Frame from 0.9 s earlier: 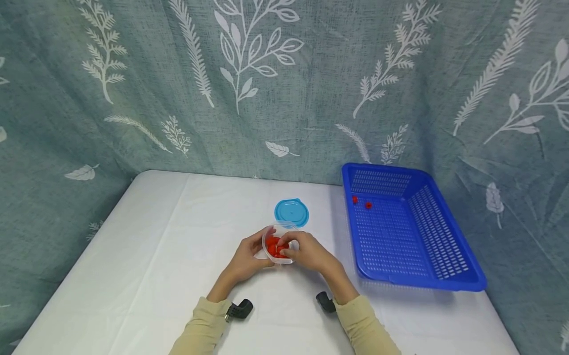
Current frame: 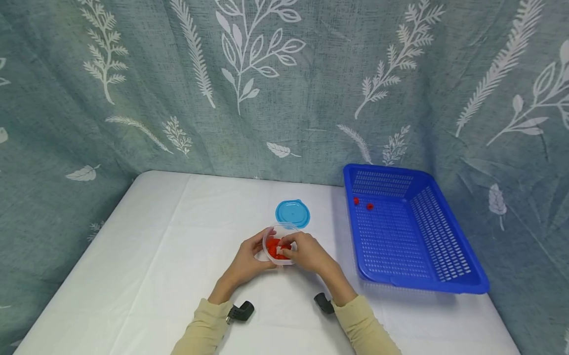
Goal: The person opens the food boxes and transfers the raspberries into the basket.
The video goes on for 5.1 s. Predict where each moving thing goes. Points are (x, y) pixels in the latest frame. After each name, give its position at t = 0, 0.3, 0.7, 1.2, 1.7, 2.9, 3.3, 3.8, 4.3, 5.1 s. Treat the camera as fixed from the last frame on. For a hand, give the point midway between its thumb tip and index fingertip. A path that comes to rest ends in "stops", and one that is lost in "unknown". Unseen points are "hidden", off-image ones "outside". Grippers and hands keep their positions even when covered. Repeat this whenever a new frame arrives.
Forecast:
red raspberry: hidden hidden hidden (285, 241) (286, 240) (351, 198) (384, 163) (378, 176) (378, 198) (378, 204)
right hand: (286, 248) (286, 246) (286, 245) (290, 241) (292, 237) (355, 191) (383, 162) (379, 177) (381, 197) (381, 202)

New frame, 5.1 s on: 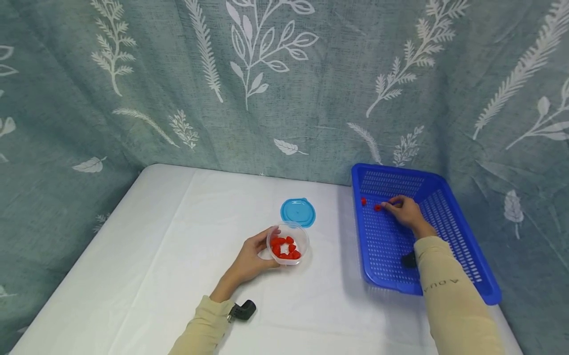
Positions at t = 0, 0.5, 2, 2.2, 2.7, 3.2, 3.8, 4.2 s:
right hand: (389, 203) (397, 191) (305, 226) (296, 241) (289, 245) stops

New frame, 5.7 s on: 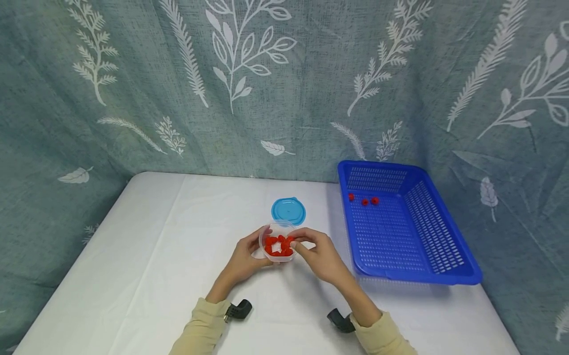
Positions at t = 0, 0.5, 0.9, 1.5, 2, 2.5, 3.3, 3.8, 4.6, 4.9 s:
red raspberry: (290, 241) (316, 226) (348, 205) (369, 193) (379, 187) (380, 185) (373, 187) (363, 200) (356, 207) (356, 209)
right hand: (296, 238) (322, 222) (352, 203) (372, 190) (382, 185) (383, 182) (376, 186) (366, 198) (361, 206) (363, 203)

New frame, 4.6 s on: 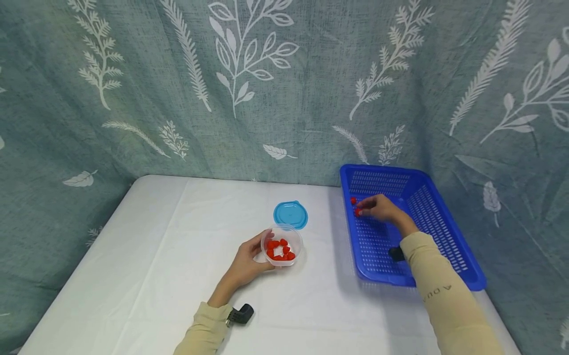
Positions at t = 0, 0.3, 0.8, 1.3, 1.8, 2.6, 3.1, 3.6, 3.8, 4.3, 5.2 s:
right hand: (363, 210) (365, 206) (366, 189) (340, 208) (299, 240) (287, 253) (288, 255) (288, 255) (288, 254) (287, 252) (292, 244)

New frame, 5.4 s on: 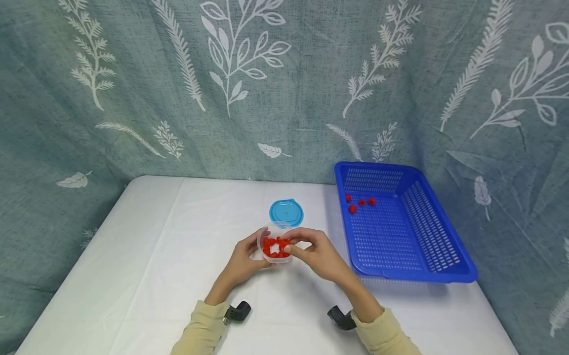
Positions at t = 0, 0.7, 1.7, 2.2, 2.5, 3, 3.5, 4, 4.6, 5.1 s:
red raspberry: (284, 244) (318, 220) (375, 173) (384, 188) (384, 195) (384, 204) stops
right hand: (291, 241) (321, 222) (377, 173) (386, 187) (387, 194) (388, 202) (386, 203) (379, 185) (353, 187) (312, 216)

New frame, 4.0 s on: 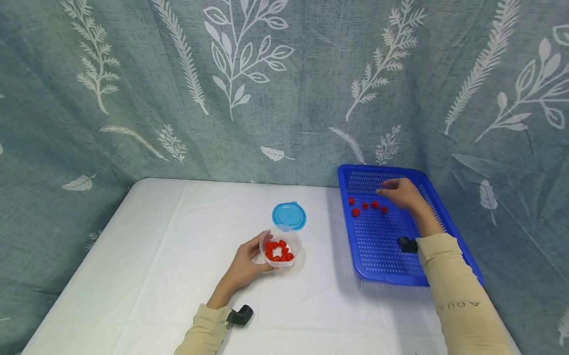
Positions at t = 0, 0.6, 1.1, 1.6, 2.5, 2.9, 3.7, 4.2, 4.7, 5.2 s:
red raspberry: hidden hidden hidden hidden hidden hidden (281, 244) (283, 243) (289, 245) (302, 242)
right hand: (383, 188) (356, 191) (315, 220) (293, 245) (292, 256) (291, 258) (288, 250) (290, 243) (294, 244) (305, 240)

